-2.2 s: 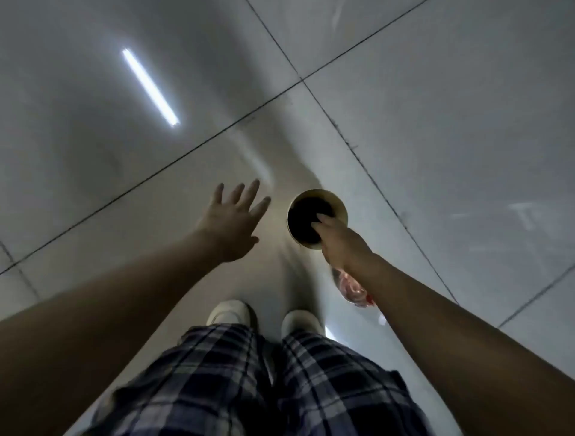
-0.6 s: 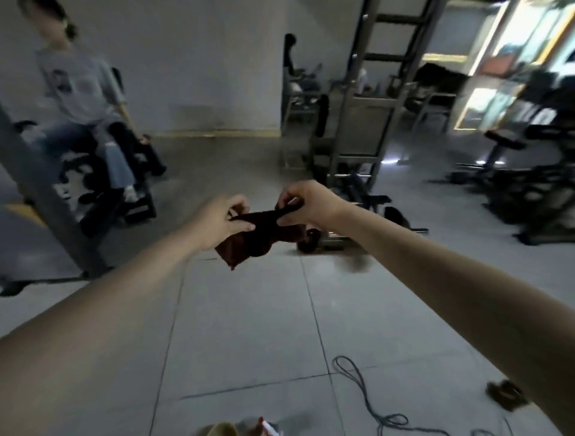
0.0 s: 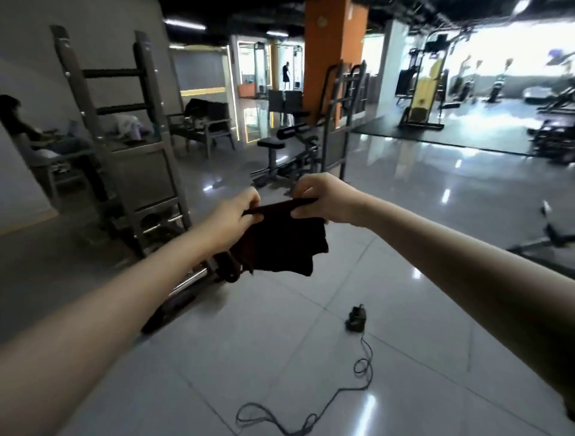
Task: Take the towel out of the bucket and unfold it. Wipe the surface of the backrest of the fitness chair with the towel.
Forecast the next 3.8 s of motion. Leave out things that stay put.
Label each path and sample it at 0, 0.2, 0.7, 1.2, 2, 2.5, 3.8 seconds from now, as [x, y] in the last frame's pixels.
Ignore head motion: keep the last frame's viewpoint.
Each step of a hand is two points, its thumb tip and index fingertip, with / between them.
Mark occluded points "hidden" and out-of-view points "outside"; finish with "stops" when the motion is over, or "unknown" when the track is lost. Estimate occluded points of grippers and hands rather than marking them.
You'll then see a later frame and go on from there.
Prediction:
dark brown towel: [280, 238] [344, 202] [481, 172] outside outside outside outside
left hand: [260, 214]/[257, 208] [343, 175]/[337, 171] [447, 178]/[480, 148] [570, 86]/[570, 84] outside outside outside
right hand: [293, 216]/[298, 204] [393, 184]/[383, 170] [532, 139]/[532, 131] outside outside outside outside

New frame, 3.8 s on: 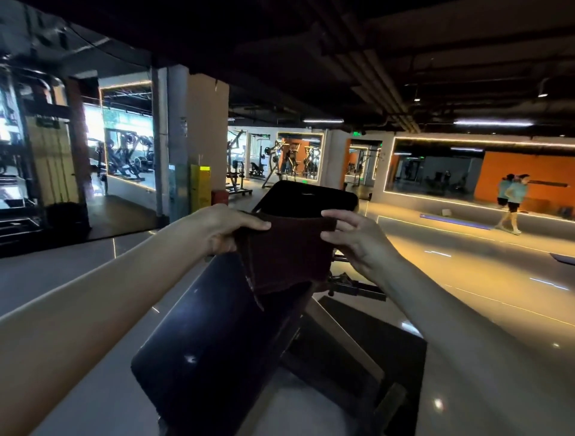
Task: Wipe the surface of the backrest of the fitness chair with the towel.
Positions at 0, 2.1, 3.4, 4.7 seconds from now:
dark brown towel: [287, 253] [357, 177] [325, 210] [329, 209]
left hand: [269, 232]/[268, 227] [319, 209]/[312, 196] [315, 220]/[309, 203] [310, 225]/[305, 210]
right hand: [321, 240]/[321, 215] [350, 174]/[351, 168] [329, 221]/[325, 206] [328, 221]/[327, 208]

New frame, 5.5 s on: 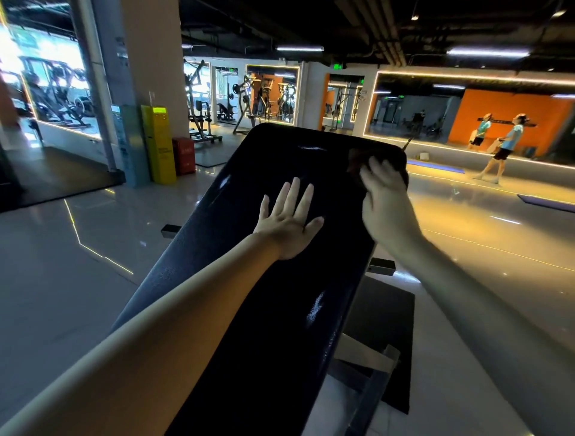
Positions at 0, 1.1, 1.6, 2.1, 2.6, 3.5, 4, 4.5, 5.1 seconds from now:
dark brown towel: [368, 165] [352, 159] [356, 155] [322, 219] [360, 146] [352, 149] [284, 207] [313, 149] [326, 158]
left hand: [319, 217]/[309, 184] [315, 214]/[308, 182] [309, 225]/[301, 188] [302, 234]/[301, 190] [302, 249]/[288, 199] [305, 275]/[263, 198] [305, 272]/[260, 199] [305, 272]/[257, 199] [302, 274]/[252, 205]
right hand: [370, 190]/[366, 165] [353, 170]/[346, 147] [362, 164]/[350, 143] [321, 244]/[302, 216] [370, 150]/[362, 133] [363, 154]/[352, 134] [302, 213]/[276, 199] [326, 149]/[310, 131] [341, 164]/[318, 149]

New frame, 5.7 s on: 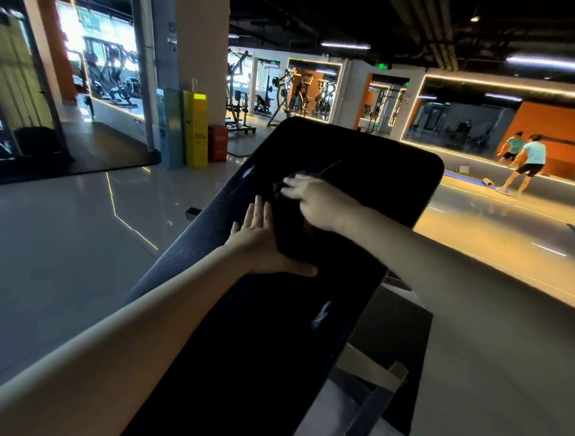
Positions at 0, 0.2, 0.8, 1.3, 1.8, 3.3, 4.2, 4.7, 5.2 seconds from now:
dark brown towel: [292, 191] [360, 147] [286, 189] [308, 141] [324, 147] [248, 182] [270, 171] [218, 202] [296, 135]
left hand: [314, 275]/[267, 198] [312, 275]/[268, 199] [310, 272]/[261, 199] [302, 273]/[259, 196] [297, 271]/[257, 197] [279, 263]/[227, 207] [267, 267]/[217, 211] [267, 267]/[212, 211] [264, 264]/[208, 215]
right hand: [307, 196]/[282, 183] [373, 153]/[352, 138] [301, 194]/[275, 182] [318, 147]/[307, 127] [337, 149]/[313, 137] [257, 183]/[234, 177] [280, 172]/[258, 165] [220, 203]/[214, 198] [308, 139]/[293, 127]

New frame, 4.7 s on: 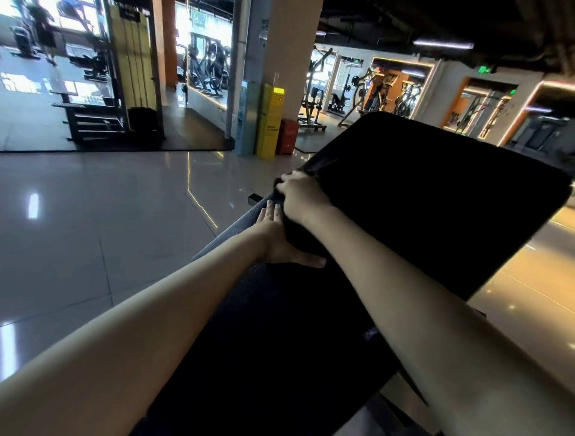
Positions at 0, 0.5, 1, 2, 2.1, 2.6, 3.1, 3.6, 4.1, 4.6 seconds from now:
dark brown towel: [283, 190] [375, 132] [286, 193] [361, 148] [365, 138] [279, 201] [343, 158] [349, 178] [307, 201] [439, 157]
left hand: [322, 264]/[276, 197] [319, 260]/[272, 201] [318, 260]/[268, 203] [316, 259]/[268, 204] [315, 255]/[267, 203] [315, 257]/[267, 204] [310, 253]/[267, 205] [313, 273]/[268, 211] [312, 283]/[271, 212] [324, 312]/[298, 219]
right hand: [285, 191]/[280, 186] [389, 137]/[374, 123] [294, 196]/[279, 186] [372, 148]/[354, 134] [373, 144]/[363, 123] [287, 206]/[270, 193] [341, 160]/[341, 140] [362, 182]/[339, 167] [298, 213]/[291, 194] [453, 158]/[435, 137]

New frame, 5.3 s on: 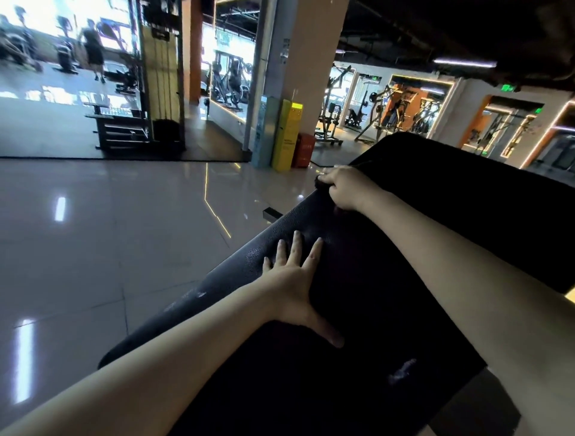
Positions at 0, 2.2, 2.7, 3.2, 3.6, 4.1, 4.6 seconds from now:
dark brown towel: [325, 185] [469, 258] [396, 220] [463, 179] [312, 209] [416, 180] [268, 246]
right hand: [334, 187]/[317, 177] [471, 257]/[443, 223] [397, 228]/[386, 196] [479, 174]/[464, 153] [311, 216]/[302, 201] [430, 181]/[416, 161] [262, 254]/[257, 234]

